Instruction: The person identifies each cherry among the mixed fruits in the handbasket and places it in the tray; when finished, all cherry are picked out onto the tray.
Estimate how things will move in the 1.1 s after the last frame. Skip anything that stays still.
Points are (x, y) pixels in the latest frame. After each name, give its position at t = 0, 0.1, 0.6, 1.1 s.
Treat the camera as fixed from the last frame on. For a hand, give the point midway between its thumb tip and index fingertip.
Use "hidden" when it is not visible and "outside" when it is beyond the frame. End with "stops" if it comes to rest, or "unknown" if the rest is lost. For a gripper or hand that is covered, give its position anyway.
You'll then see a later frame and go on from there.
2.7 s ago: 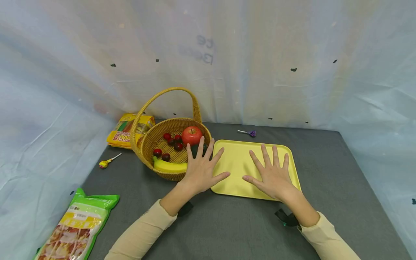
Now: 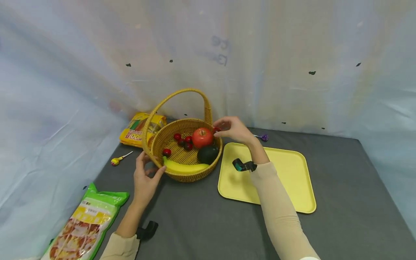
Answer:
dark red cherry: hidden (225, 134) (231, 149) (236, 150)

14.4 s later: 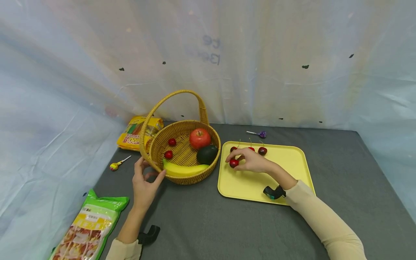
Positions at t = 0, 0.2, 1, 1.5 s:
right hand: (228, 166) (227, 168) (226, 172) (205, 146)

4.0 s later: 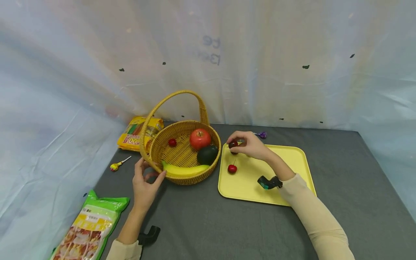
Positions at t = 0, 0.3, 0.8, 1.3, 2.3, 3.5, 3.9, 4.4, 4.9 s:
dark red cherry: (233, 144) (247, 155) (253, 166) (253, 168) stops
red cherry: (172, 143) (172, 143) (172, 143) (172, 143) (172, 143) (169, 146) (167, 150) (172, 152) (175, 145)
right hand: (226, 147) (242, 157) (247, 168) (247, 172) (211, 145) (162, 148) (161, 155) (171, 158) (168, 150)

